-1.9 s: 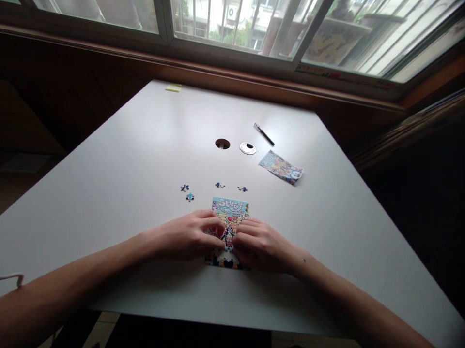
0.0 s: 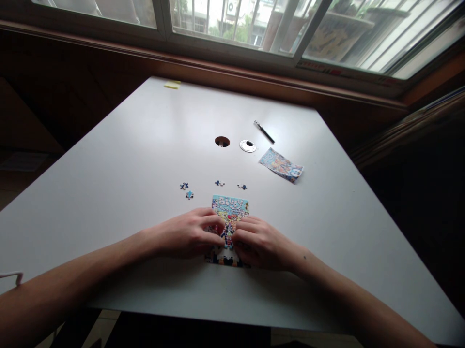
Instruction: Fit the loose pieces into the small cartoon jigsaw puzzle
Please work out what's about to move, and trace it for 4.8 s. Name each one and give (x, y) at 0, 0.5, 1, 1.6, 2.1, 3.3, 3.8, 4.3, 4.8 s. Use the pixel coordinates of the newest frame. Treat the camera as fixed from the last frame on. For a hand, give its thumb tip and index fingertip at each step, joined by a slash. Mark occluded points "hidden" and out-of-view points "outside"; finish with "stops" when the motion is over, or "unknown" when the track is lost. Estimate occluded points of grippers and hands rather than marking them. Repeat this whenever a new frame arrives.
left hand: (216, 244)/(226, 247) (216, 245)/(227, 247) (216, 245)/(226, 247) (214, 240)/(223, 236) (193, 196)/(199, 189) (184, 185)/(185, 184) (178, 190)/(177, 187) (175, 178)/(176, 177) (182, 193)/(181, 188)
right hand: (237, 246)/(237, 247) (238, 249)/(234, 250) (244, 248)/(236, 248) (253, 231)/(245, 231) (267, 197)/(272, 196) (265, 200)/(270, 198) stops

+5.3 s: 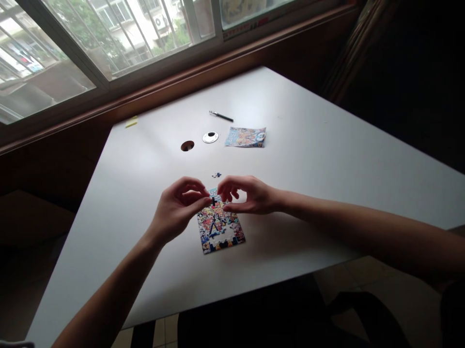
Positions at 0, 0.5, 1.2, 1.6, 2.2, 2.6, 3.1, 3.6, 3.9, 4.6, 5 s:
dark blue jigsaw piece: (213, 200) (217, 196) (219, 202) (219, 206) (218, 206) (211, 220) (221, 233) stops
left hand: (211, 202)/(203, 192) (220, 200)/(219, 190) (221, 202)/(215, 189) (219, 204)/(214, 183) (222, 198)/(211, 189) (210, 219)/(212, 217) (213, 241)/(223, 234) stops
right hand: (225, 209)/(221, 197) (224, 204)/(223, 196) (225, 201)/(221, 200) (225, 209)/(219, 206) (225, 208)/(224, 204) (235, 223)/(235, 219) (233, 229)/(233, 222) (233, 229)/(232, 222) (233, 229)/(230, 222) (230, 228)/(239, 230) (230, 229)/(238, 230)

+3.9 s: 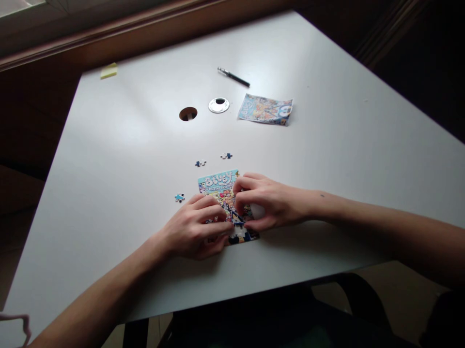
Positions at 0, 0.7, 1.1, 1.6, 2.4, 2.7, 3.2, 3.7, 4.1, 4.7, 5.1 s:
navy and white jigsaw piece: (201, 163) (201, 163) (201, 163) (201, 163) (201, 163) (201, 163) (201, 164) (229, 181) (234, 197) (235, 222) (232, 223)
left hand: (221, 236)/(236, 231) (224, 236)/(235, 231) (225, 234)/(234, 230) (225, 234)/(234, 229) (182, 173)/(184, 172) (188, 169)/(192, 167) (202, 165)/(199, 165) (227, 185)/(225, 181) (231, 199)/(232, 196) (202, 209)/(205, 208) (201, 215)/(206, 215)
right hand: (247, 224)/(243, 216) (246, 225)/(254, 225) (246, 225)/(253, 225) (245, 225)/(254, 225) (253, 155)/(258, 159) (253, 157)/(255, 158) (253, 160)/(254, 160) (248, 184)/(245, 179) (243, 199)/(241, 198) (240, 219)/(240, 223) (237, 221)/(239, 223)

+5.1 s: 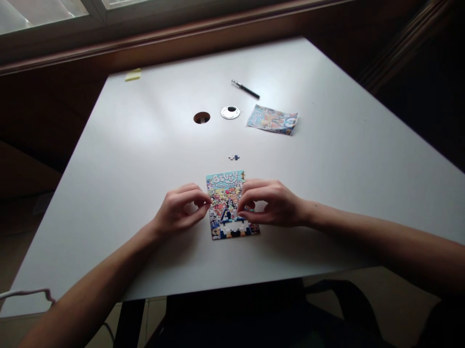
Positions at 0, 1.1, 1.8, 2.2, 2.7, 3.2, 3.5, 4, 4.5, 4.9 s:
navy and white jigsaw piece: (236, 214) (219, 229) (220, 230) (221, 227) hidden hidden hidden hidden hidden hidden
light blue jigsaw piece: (188, 190) (188, 190) (188, 190) (188, 190) (188, 190) (188, 190) (189, 187) (224, 210) (223, 209) (240, 214)
left hand: (208, 206)/(212, 206) (208, 234)/(219, 235) (213, 235)/(220, 233) (215, 234)/(222, 233) (198, 202)/(204, 197) (187, 191)/(187, 190) (189, 192)/(195, 185) (221, 217)/(225, 209) (221, 210)/(221, 202) (223, 228)/(230, 225)
right hand: (241, 213)/(243, 215) (230, 223)/(234, 226) (237, 226)/(233, 228) (236, 227)/(234, 231) (262, 151)/(257, 146) (259, 157)/(256, 154) (258, 157)/(255, 156) (229, 219)/(227, 212) (230, 216)/(229, 210) (246, 219)/(249, 215)

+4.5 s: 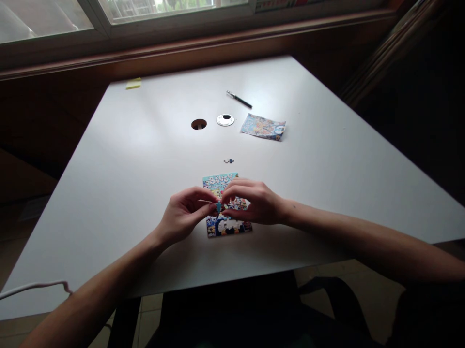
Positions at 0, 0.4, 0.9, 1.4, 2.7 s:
light blue jigsaw piece: (219, 207) (234, 212) (228, 223) stops
left hand: (216, 207)/(217, 200) (219, 225)/(225, 222) (221, 234)/(230, 233) (221, 234)/(228, 234) (222, 233)/(231, 231)
right hand: (225, 212)/(224, 207) (239, 216)/(243, 212) (232, 227)/(236, 222) (232, 227)/(235, 223) (233, 227)/(244, 231)

